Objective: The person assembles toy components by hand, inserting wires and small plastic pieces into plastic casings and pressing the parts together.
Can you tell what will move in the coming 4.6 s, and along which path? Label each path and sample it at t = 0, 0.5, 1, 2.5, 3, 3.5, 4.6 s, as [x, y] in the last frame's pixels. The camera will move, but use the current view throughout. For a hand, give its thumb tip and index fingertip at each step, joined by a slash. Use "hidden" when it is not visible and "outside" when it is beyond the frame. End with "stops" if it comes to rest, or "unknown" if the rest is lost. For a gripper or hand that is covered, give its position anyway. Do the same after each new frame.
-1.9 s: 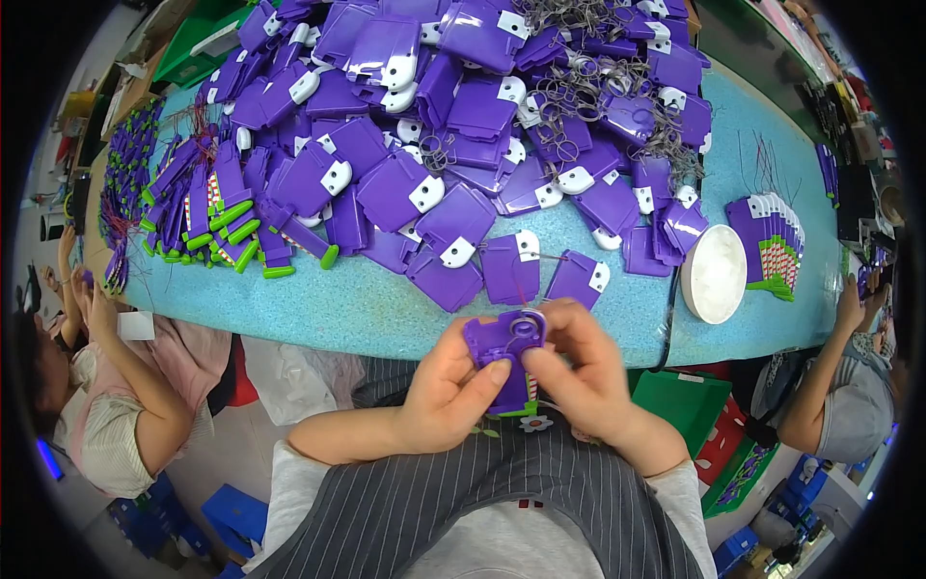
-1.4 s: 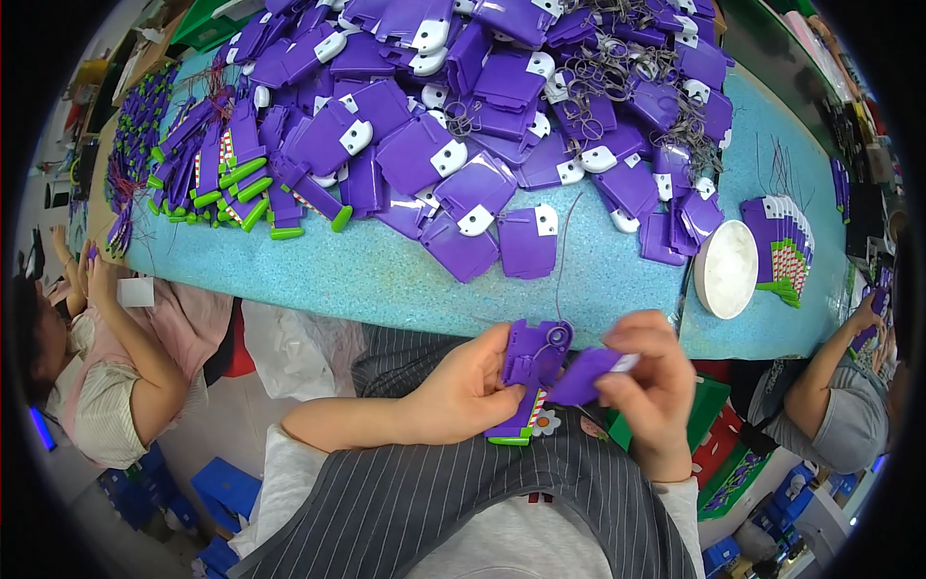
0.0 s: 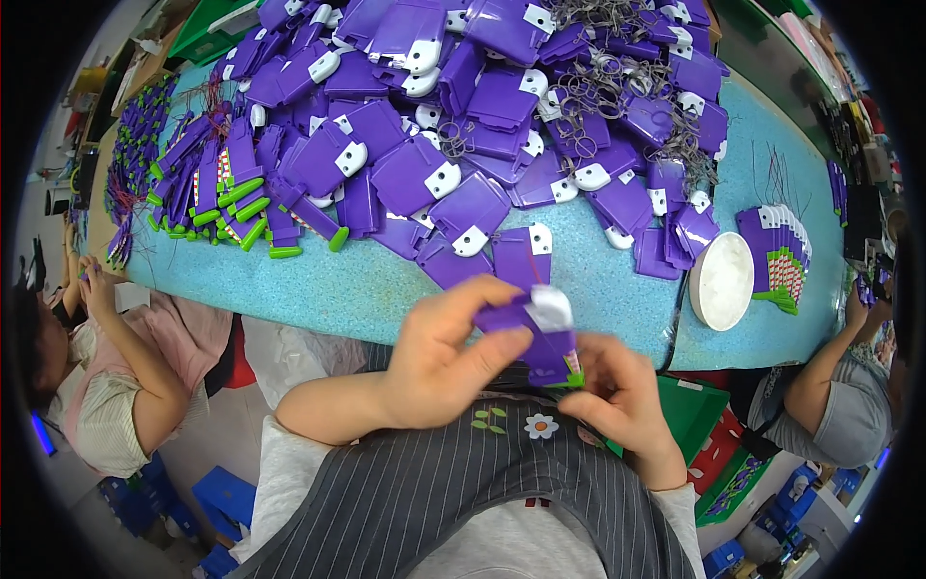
purple casing with green-tipped insert and wire: [538, 342] [547, 365] [562, 348] [781, 249] [769, 257] stops
purple cover with white corner: [530, 327] [542, 352] [556, 339] [777, 236] hidden hidden hidden
purple casing half with white corner: [522, 255] [522, 255] [522, 255] [558, 332] [511, 334] [286, 251] [462, 256]
purple cover with white corner: hidden hidden hidden hidden [540, 355] [579, 267] [579, 267]
left hand: [520, 336]/[528, 306] [538, 360]/[541, 337] [547, 350]/[553, 318] [527, 365]/[574, 299] [488, 358]/[504, 312] [267, 252]/[278, 236] [465, 259]/[486, 242]
right hand: [561, 391]/[568, 360] [554, 383]/[560, 377] [572, 375]/[567, 363] [773, 248]/[800, 225] [520, 380]/[549, 314] [350, 255]/[332, 210] [479, 379]/[466, 353]

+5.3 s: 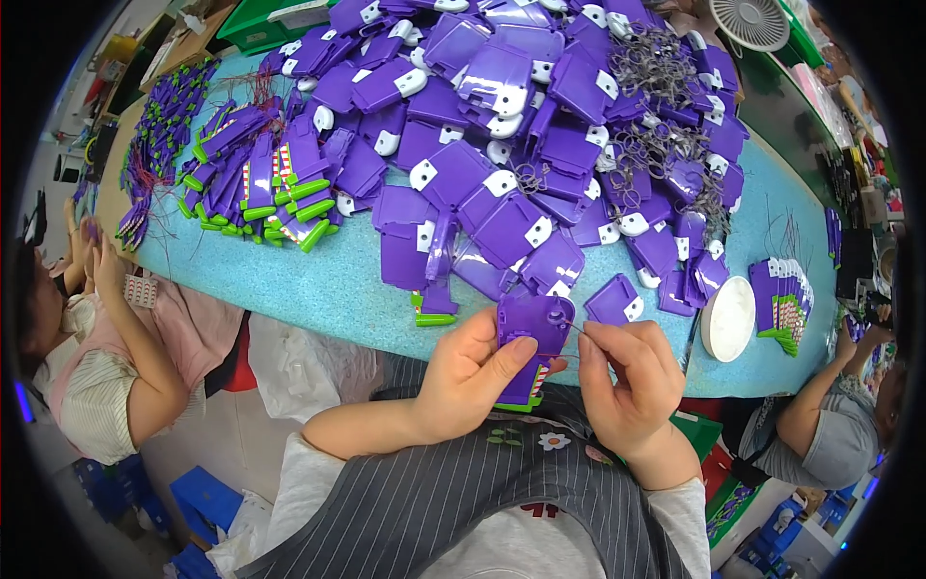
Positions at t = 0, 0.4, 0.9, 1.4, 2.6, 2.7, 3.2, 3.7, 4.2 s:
purple casing half with white corner: [534, 326] [546, 344] [550, 348] [549, 362] [556, 368] stops
purple green-tipped insert with red wire: [521, 382] [534, 394] [537, 401] [540, 408] hidden hidden [543, 424] [538, 421] [541, 416]
left hand: [529, 343]/[546, 315] [543, 369]/[557, 338] [541, 366]/[546, 329] [549, 383]/[556, 352] [555, 390]/[563, 361] [556, 390]/[563, 362] [562, 396]/[576, 375] [556, 390]/[575, 372] [558, 388]/[573, 369]
right hand: [582, 341]/[592, 322] [587, 338]/[596, 326] [577, 339]/[596, 298] [590, 349]/[609, 349] [594, 358]/[611, 359] [594, 359]/[611, 361] [602, 373]/[618, 376] stops

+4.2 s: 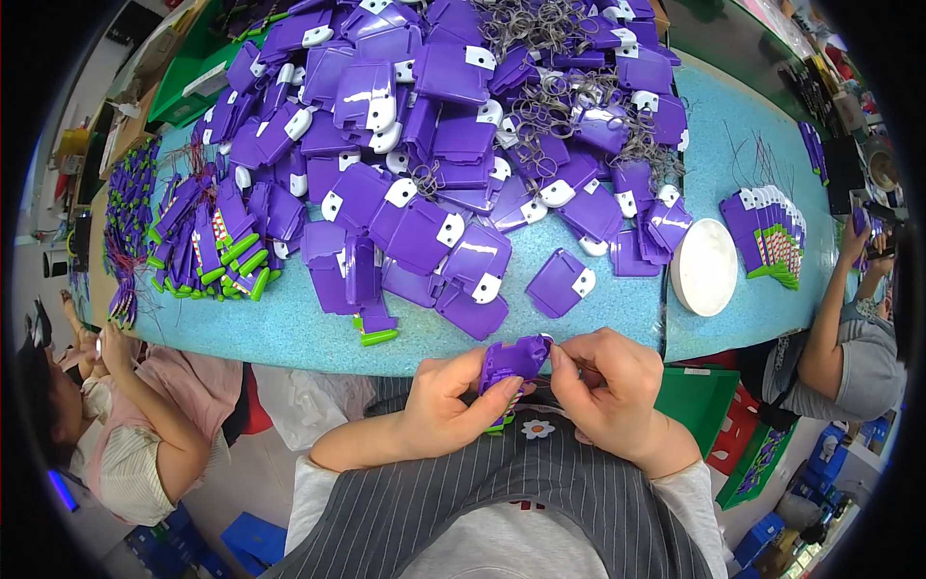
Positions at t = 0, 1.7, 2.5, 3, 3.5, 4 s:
purple casing half with white corner: [515, 362] [546, 378] [515, 360] [522, 372] [521, 382] [511, 372]
purple green-tipped insert with red wire: [501, 414] [518, 424] [504, 414] stops
left hand: [513, 383]/[527, 360] [531, 395]/[566, 342] [512, 383]/[521, 340] [517, 389]/[521, 350] [522, 398]/[526, 360] [512, 394]/[520, 361]
right hand: [556, 357]/[569, 360] [575, 343]/[576, 345] [557, 347]/[567, 346] [558, 353]/[572, 353] [552, 363]/[569, 357] [546, 357]/[562, 358]

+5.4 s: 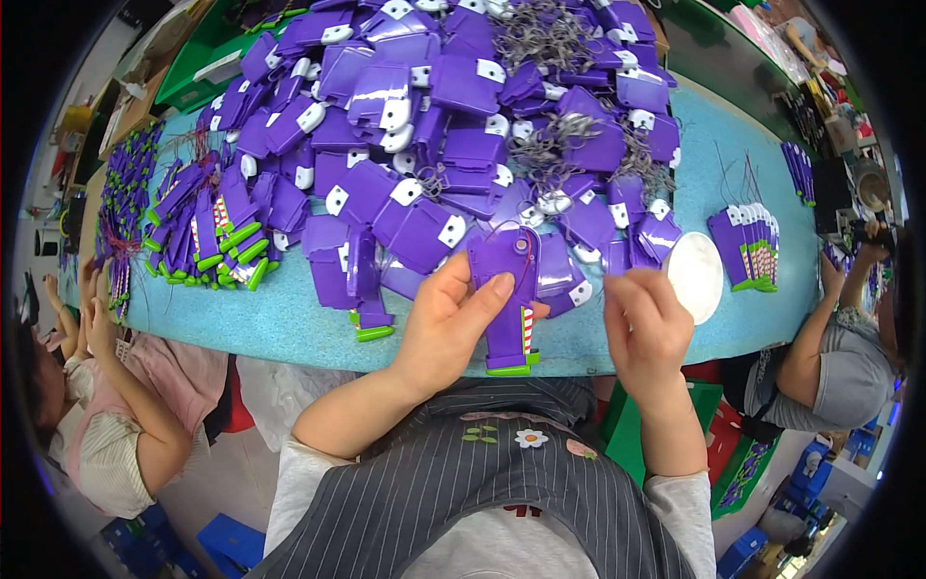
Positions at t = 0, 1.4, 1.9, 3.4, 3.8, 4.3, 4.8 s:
purple casing half with white corner: [503, 263] [576, 359] [585, 403] [510, 382] [510, 391] [544, 383] [549, 371]
purple cover with white corner: [566, 289] [566, 289] [566, 289] [618, 347] [526, 385] [548, 393] [554, 383]
purple green-tipped insert with red wire: [509, 333] [551, 411] hidden [503, 440] [517, 444] [528, 437] [546, 411]
small metal torsion spring: hidden [591, 353] [591, 410] [531, 367] hidden hidden hidden
left hand: [506, 276]/[523, 264] [544, 386]/[566, 347] [547, 428]/[568, 405] [508, 421]/[525, 369] [517, 428]/[536, 381] [534, 412]/[539, 385] [547, 399]/[555, 372]
right hand: [614, 297]/[614, 281] [607, 366]/[605, 362] [608, 425]/[617, 393] [632, 354]/[650, 332] [546, 388]/[546, 356] [566, 386]/[576, 371] [557, 403]/[582, 373]

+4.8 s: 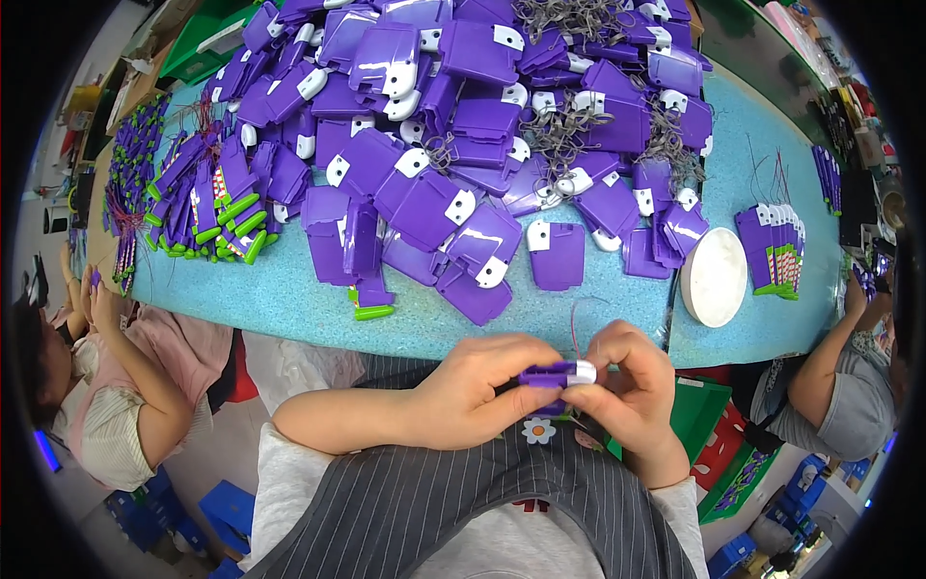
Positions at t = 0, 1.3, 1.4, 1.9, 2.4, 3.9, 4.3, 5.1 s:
purple casing half with white corner: [551, 373] [761, 240] [767, 241] [759, 244] stops
purple cover with white corner: [557, 381] [759, 240] [765, 241] hidden hidden hidden hidden hidden
purple green-tipped insert with red wire: [547, 407] [764, 270] [774, 261] hidden hidden hidden hidden hidden
purple casing half with white corner: [556, 255] [571, 257] [589, 280] [497, 338] [258, 306] [449, 323] [472, 340] [482, 347]
purple cover with white corner: hidden hidden hidden [558, 358] hidden [564, 274] stops
left hand: [549, 395]/[560, 366] [550, 295]/[574, 226] [562, 318]/[589, 228] [483, 362]/[495, 311] [255, 314]/[272, 288] [459, 346]/[472, 305] [475, 365]/[481, 320] [490, 366]/[496, 328]
right hand: [559, 400]/[589, 369] [762, 241]/[778, 231] [770, 247]/[794, 237] [526, 380]/[557, 311] [280, 213]/[245, 178] [509, 340]/[508, 324] [524, 336]/[528, 333] [522, 336]/[540, 335]

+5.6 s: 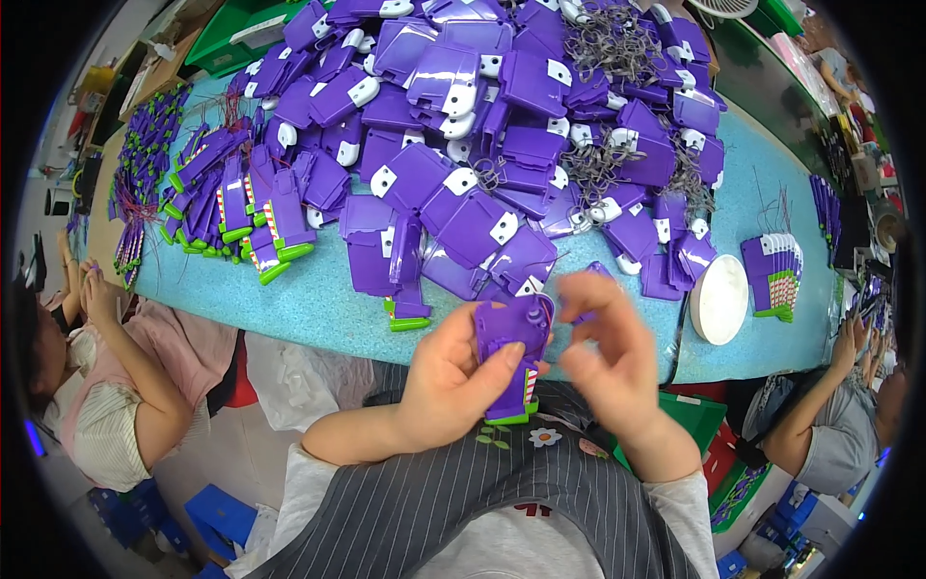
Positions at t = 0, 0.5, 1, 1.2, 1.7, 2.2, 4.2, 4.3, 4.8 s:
purple casing half with white corner: [514, 329] [527, 333] [513, 335] [497, 318] [508, 328] [516, 329] [556, 398] [552, 390] [549, 385]
purple green-tipped insert with red wire: [509, 391] [529, 393] [521, 388] [513, 370] [525, 380] [529, 386] [542, 435] [537, 431] [531, 439]
small metal torsion spring: hidden hidden hidden hidden hidden [646, 347] [573, 399] [570, 386] [569, 374]
tangled bunch of metal springs: [596, 168] [596, 168] [596, 168] [617, 206] [596, 276] [596, 276] [596, 276] [595, 267] [578, 249]
left hand: [519, 354]/[518, 313] [528, 363]/[533, 315] [512, 360]/[524, 316] [500, 346]/[507, 299] [512, 353]/[521, 312] [512, 354]/[526, 314] [541, 422]/[571, 392] [535, 413]/[562, 377] [537, 414]/[559, 374]
right hand: [558, 347]/[569, 289] [544, 344]/[544, 326] [625, 217]/[627, 208] [649, 236]/[656, 239] [686, 297]/[693, 282] [653, 351]/[670, 363] [619, 318]/[629, 312] [617, 292]/[626, 289] [599, 308]/[628, 288]

